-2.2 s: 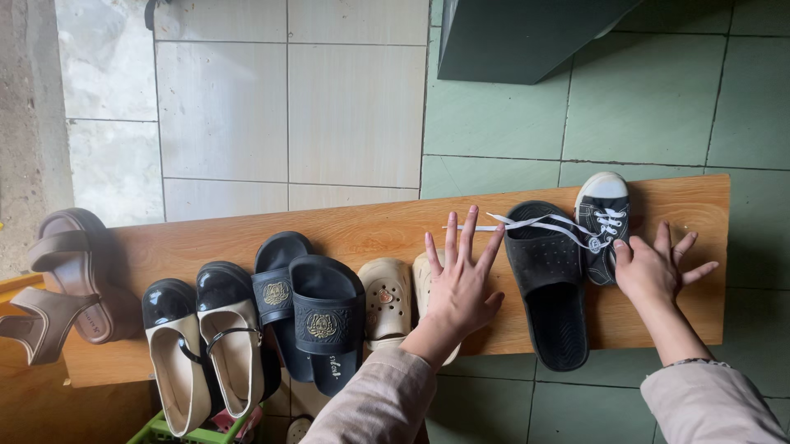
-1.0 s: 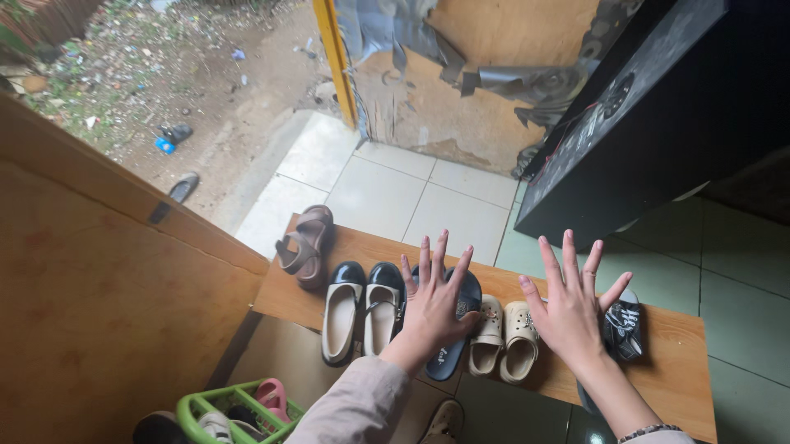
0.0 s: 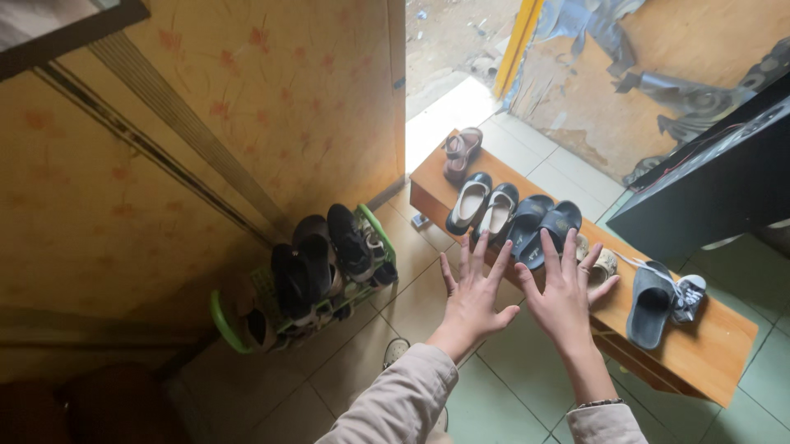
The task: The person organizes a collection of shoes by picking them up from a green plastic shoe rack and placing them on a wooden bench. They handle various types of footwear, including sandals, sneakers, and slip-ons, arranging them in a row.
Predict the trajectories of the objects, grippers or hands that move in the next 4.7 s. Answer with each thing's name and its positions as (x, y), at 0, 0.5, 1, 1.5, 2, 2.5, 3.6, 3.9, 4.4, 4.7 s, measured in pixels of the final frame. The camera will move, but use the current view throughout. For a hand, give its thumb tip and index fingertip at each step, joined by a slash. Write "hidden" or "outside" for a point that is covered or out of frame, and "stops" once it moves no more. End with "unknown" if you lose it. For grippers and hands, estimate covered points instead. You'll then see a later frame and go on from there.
small black canvas sneaker with white toe cap and laces: hidden hidden hidden hidden hidden hidden (385, 289) (395, 294) (430, 292) (484, 301)
left hand: (518, 313)/(509, 242) (477, 376)/(459, 308) (389, 353)/(366, 301) (379, 337)/(369, 298) (372, 320)/(372, 292) (371, 320)/(371, 292) (375, 325)/(372, 294) (380, 328)/(377, 296) (406, 328)/(410, 292) (450, 335)/(458, 293)
right hand: (518, 269)/(544, 233) (491, 328)/(509, 290) (398, 322)/(406, 282) (387, 308)/(391, 285) (374, 285)/(389, 260) (380, 295)/(384, 285) (393, 314)/(391, 303) (404, 321)/(402, 311) (433, 324)/(435, 314) (480, 338)/(486, 329)

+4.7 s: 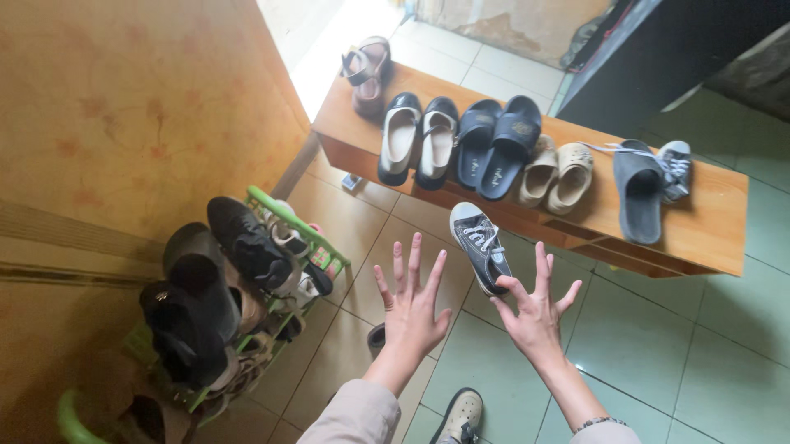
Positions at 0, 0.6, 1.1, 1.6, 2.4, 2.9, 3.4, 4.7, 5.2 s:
small black canvas sneaker with white toe cap and laces: (481, 248) (639, 258) (717, 253) (738, 215) (703, 202) (671, 197) (675, 194) outside outside
left hand: (450, 316)/(443, 251) (587, 325)/(606, 258) (677, 302)/(710, 235) (694, 243)/(722, 186) (702, 208)/(706, 159) (666, 198)/(665, 154) (655, 198)/(650, 154) (551, 432)/(457, 378) outside/(400, 443)
right hand: (493, 301)/(497, 286) (644, 316)/(657, 302) (718, 303)/(735, 292) (737, 253)/(755, 243) (709, 228)/(719, 217) (671, 223)/(675, 216) (672, 216)/(670, 208) (560, 370)/(547, 301) (485, 361)/(469, 298)

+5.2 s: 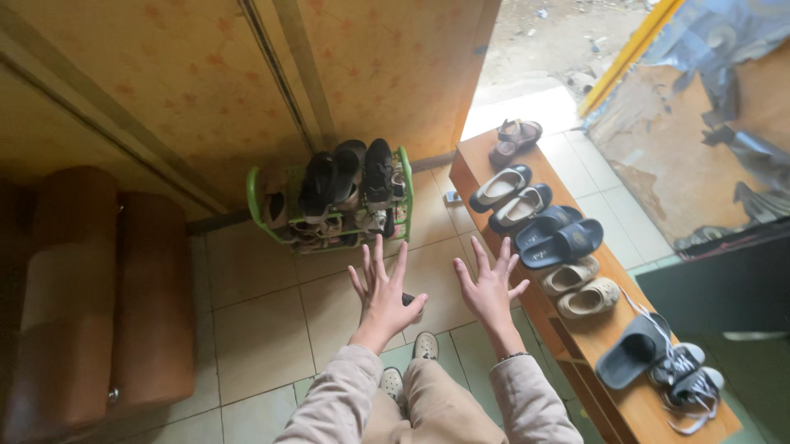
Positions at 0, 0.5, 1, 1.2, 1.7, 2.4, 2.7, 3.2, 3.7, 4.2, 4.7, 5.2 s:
black slide sandal with pink logo: (348, 173) (348, 173) (348, 173) (348, 173) (348, 173) (363, 178) (368, 176) (376, 175) (378, 176) (383, 192) (432, 233) (511, 344)
left hand: (427, 301)/(403, 242) (412, 298)/(382, 250) (366, 270)/(339, 229) (342, 249)/(318, 207) (334, 211)/(318, 170) (354, 196)/(339, 162) (354, 195)/(337, 161) (353, 202)/(342, 169) (353, 194)/(345, 161) (348, 182)/(346, 140) (407, 218)/(419, 161) (496, 328)/(534, 262)
right hand: (456, 263)/(474, 239) (430, 244)/(442, 222) (386, 234)/(399, 214) (371, 223)/(387, 205) (364, 205)/(380, 187) (372, 180)/(384, 167) (382, 174)/(391, 181) (393, 168)/(402, 171) (398, 170)/(407, 175) (409, 186)/(418, 193) (466, 234)/(476, 242) (562, 357)/(566, 363)

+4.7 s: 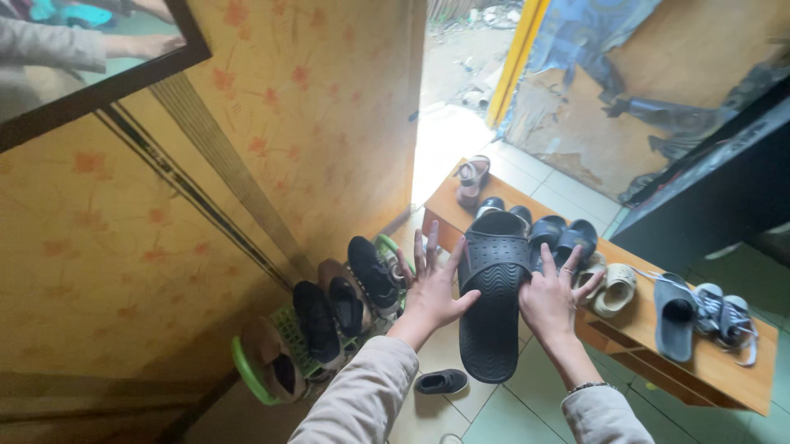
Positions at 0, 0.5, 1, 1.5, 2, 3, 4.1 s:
black slide sandal with pink logo: (492, 296) (643, 369) outside outside outside (686, 294) (605, 286)
left hand: (479, 297)/(463, 237) (640, 364)/(640, 285) outside outside (768, 287)/(789, 221) (650, 257)/(656, 217) (576, 291)/(577, 263)
right hand: (526, 281)/(534, 283) (683, 352)/(683, 354) outside outside outside (709, 301)/(711, 311) (612, 294)/(617, 300)

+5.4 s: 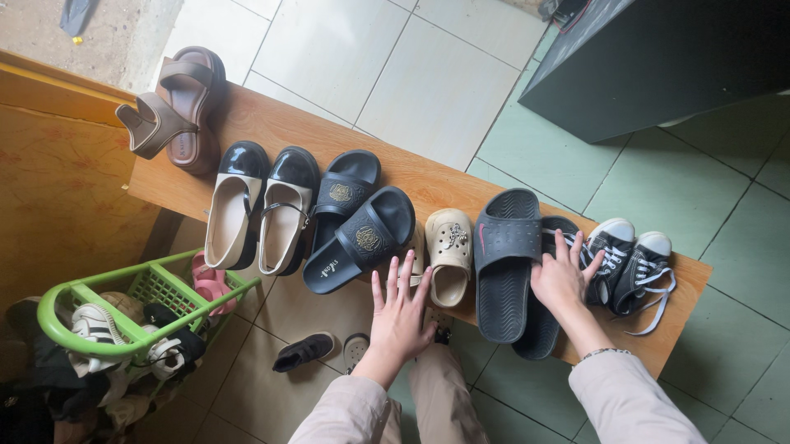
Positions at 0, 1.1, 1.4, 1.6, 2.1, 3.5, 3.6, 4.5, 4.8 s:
black slide sandal with pink logo: (507, 264) (535, 304) stops
left hand: (434, 326)/(427, 265) (369, 345)/(337, 287) (311, 386)/(258, 328) outside/(177, 393) outside outside outside outside outside
right hand: (536, 268)/(544, 267) (404, 295)/(410, 238) (336, 321)/(339, 252) (274, 371)/(271, 290) outside outside outside outside outside

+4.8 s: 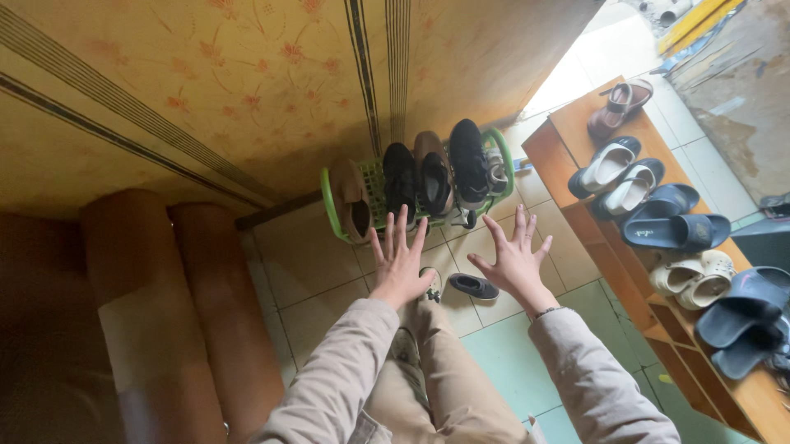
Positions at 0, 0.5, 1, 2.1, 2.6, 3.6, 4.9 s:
large black running sneaker: (469, 164) (469, 164) (469, 164) (469, 164) (473, 182) (513, 200) (710, 438)
left hand: (434, 274)/(422, 216) (445, 221)/(434, 170) (426, 225)/(414, 178) (408, 272)/(411, 233) (428, 261)/(428, 222) (449, 257)/(458, 212) (593, 418)/(653, 382)
right hand: (469, 260)/(486, 218) (472, 222)/(483, 189) (466, 220)/(476, 188) (453, 259)/(469, 231) (473, 236)/(485, 214) (509, 242)/(514, 235) outside

